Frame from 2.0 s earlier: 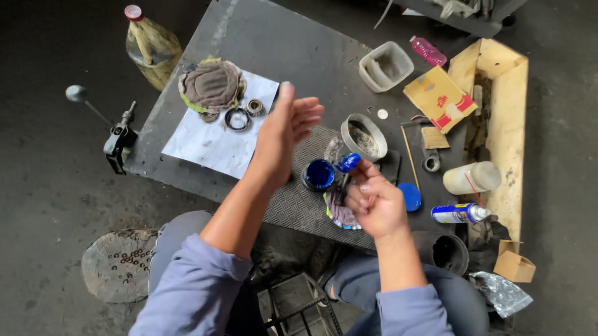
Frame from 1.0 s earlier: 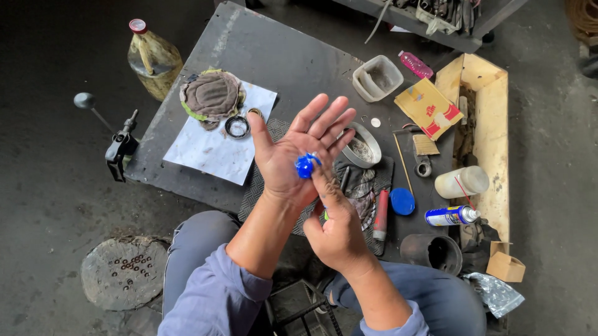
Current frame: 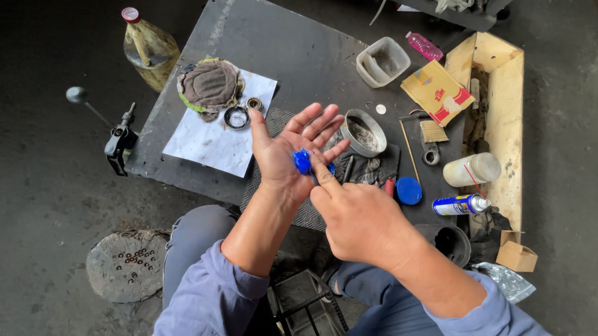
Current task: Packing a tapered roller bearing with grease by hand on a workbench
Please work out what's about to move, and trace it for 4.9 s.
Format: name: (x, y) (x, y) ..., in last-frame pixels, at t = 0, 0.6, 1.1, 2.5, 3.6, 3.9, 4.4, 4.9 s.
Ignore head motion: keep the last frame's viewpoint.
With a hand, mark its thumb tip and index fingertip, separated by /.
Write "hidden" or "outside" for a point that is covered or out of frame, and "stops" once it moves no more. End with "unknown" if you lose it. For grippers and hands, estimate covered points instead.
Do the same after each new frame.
steel tapered roller bearing: hidden hidden hidden hidden (282, 162) (272, 161) (356, 186) (385, 270)
left hand: (252, 110)/(319, 109) (250, 102)/(337, 85) (241, 104)/(322, 83) (231, 104)/(317, 75) (134, 89)/(206, 48) (129, 87)/(199, 44) (226, 94)/(296, 71) (283, 151)/(362, 134)
right hand: (333, 217)/(329, 207) (363, 218)/(361, 198) (333, 227)/(336, 228) (330, 212)/(335, 177) (271, 176)/(277, 172) (271, 168)/(275, 159) (371, 196)/(361, 186) (383, 299)/(397, 269)

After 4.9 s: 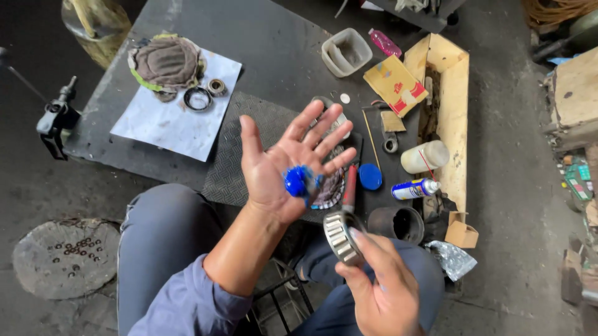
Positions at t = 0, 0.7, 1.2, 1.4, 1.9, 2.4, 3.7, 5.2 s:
steel tapered roller bearing: (344, 237) (314, 227) (324, 234) (321, 228) (344, 218) (322, 210) (317, 226) (323, 199)
left hand: (243, 118)/(322, 103) (252, 131)/(333, 122) (264, 133)/(347, 131) (262, 134)/(342, 128) (283, 97)/(373, 105) (270, 102)/(357, 109) (275, 106)/(370, 121) (263, 109)/(340, 105)
right hand: (342, 264)/(356, 235) (310, 253)/(315, 226) (317, 263)/(325, 233) (315, 248)/(321, 226) (334, 245)/(349, 219) (314, 235)/(324, 211) (312, 250)/(318, 226) (324, 219)/(333, 196)

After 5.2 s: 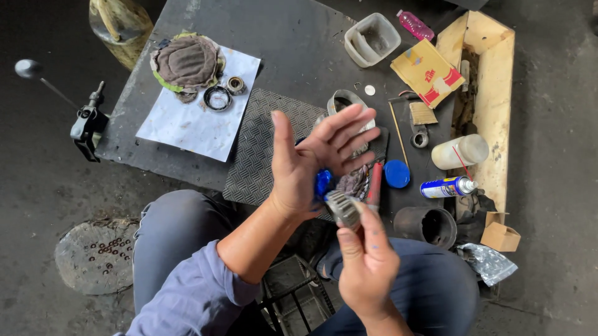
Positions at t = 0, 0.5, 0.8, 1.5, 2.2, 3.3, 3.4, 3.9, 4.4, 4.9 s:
steel tapered roller bearing: (343, 209) (327, 212) (341, 229) (343, 244) (328, 241) (354, 214) (359, 208) (331, 209) (339, 236) (399, 201)
left hand: (275, 117)/(361, 108) (256, 110)/(346, 96) (265, 114)/(358, 102) (285, 119)/(388, 121) (294, 125)/(394, 133) (271, 119)/(343, 101) (271, 120)/(344, 101) (254, 119)/(327, 98) (262, 113)/(358, 97) (266, 119)/(374, 99)
right hand: (344, 230)/(354, 205) (327, 237)/(332, 209) (338, 256)/(348, 228) (335, 272)/(346, 245) (331, 266)/(312, 239) (381, 225)/(371, 184) (371, 226)/(374, 191) (324, 229)/(338, 201) (329, 265)/(341, 233) (415, 214)/(412, 184)

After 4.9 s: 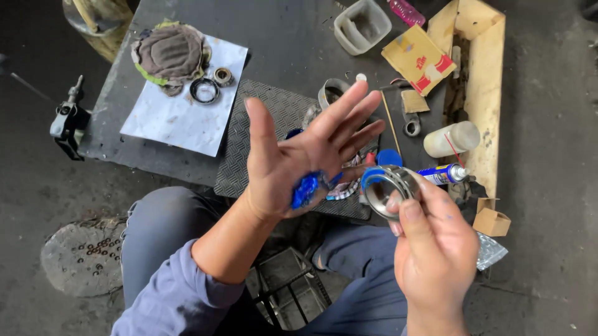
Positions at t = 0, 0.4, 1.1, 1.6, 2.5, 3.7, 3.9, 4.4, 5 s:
steel tapered roller bearing: (390, 191) (366, 183) (344, 193) (322, 221) (323, 245) (328, 267) (328, 266) (324, 252) (339, 262)
left hand: (248, 109)/(362, 86) (269, 120)/(362, 90) (253, 106)/(319, 87) (259, 110)/(346, 93) (277, 114)/(384, 116) (289, 119)/(389, 129) (290, 121)/(391, 129) (293, 120)/(394, 129) (294, 117)/(395, 125)
right hand: (406, 204)/(403, 173) (383, 185)/(377, 163) (365, 198)/(353, 170) (319, 250)/(326, 216) (310, 267)/(319, 246) (314, 287)/(326, 276) (312, 285)/(326, 273) (311, 273)/(321, 257) (325, 289)/(338, 268)

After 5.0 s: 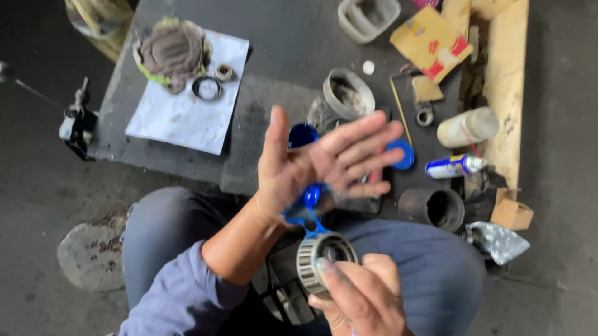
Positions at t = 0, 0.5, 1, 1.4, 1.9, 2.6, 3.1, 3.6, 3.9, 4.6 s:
steel tapered roller bearing: (326, 262) (318, 248) (309, 243) (310, 242) (312, 240) (316, 241) (336, 206) (325, 194) (321, 190) (348, 230)
left hand: (275, 112)/(384, 117) (281, 121)/(388, 137) (282, 129)/(386, 147) (283, 119)/(387, 133) (281, 122)/(378, 127) (266, 120)/(373, 121) (258, 119)/(320, 96) (246, 130)/(278, 97) (244, 130)/(274, 97) (218, 94)/(320, 68)
right hand: (313, 291)/(325, 269) (305, 275)/(316, 254) (299, 264)/(304, 243) (299, 263)/(302, 243) (300, 264)/(307, 238) (310, 269)/(318, 237) (353, 213)/(349, 197) (334, 213)/(331, 193) (317, 209)/(332, 182) (341, 254)/(357, 220)

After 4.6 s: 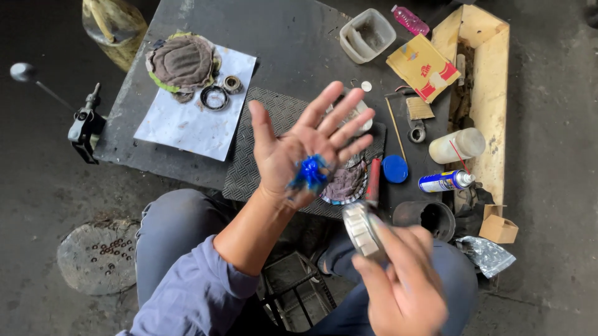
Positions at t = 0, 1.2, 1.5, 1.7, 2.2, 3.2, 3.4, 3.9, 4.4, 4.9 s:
steel tapered roller bearing: (365, 231) (342, 250) (325, 243) (340, 258) (333, 249) (332, 255) (332, 254) (335, 253) (363, 265) (336, 250)
left hand: (252, 105)/(342, 85) (270, 117)/(363, 113) (283, 119)/(368, 117) (285, 119)/(375, 117) (301, 129)/(397, 136) (300, 135)/(393, 143) (306, 139)/(394, 143) (292, 122)/(368, 122) (294, 122)/(382, 129) (299, 126)/(389, 131)
right hand: (359, 252)/(374, 221) (334, 277)/(350, 250) (310, 266)/(323, 244) (326, 288)/(343, 260) (323, 271)/(328, 247) (319, 281)/(328, 254) (319, 275)/(326, 253) (323, 281)/(319, 259) (351, 290)/(371, 270) (319, 274)/(331, 253)

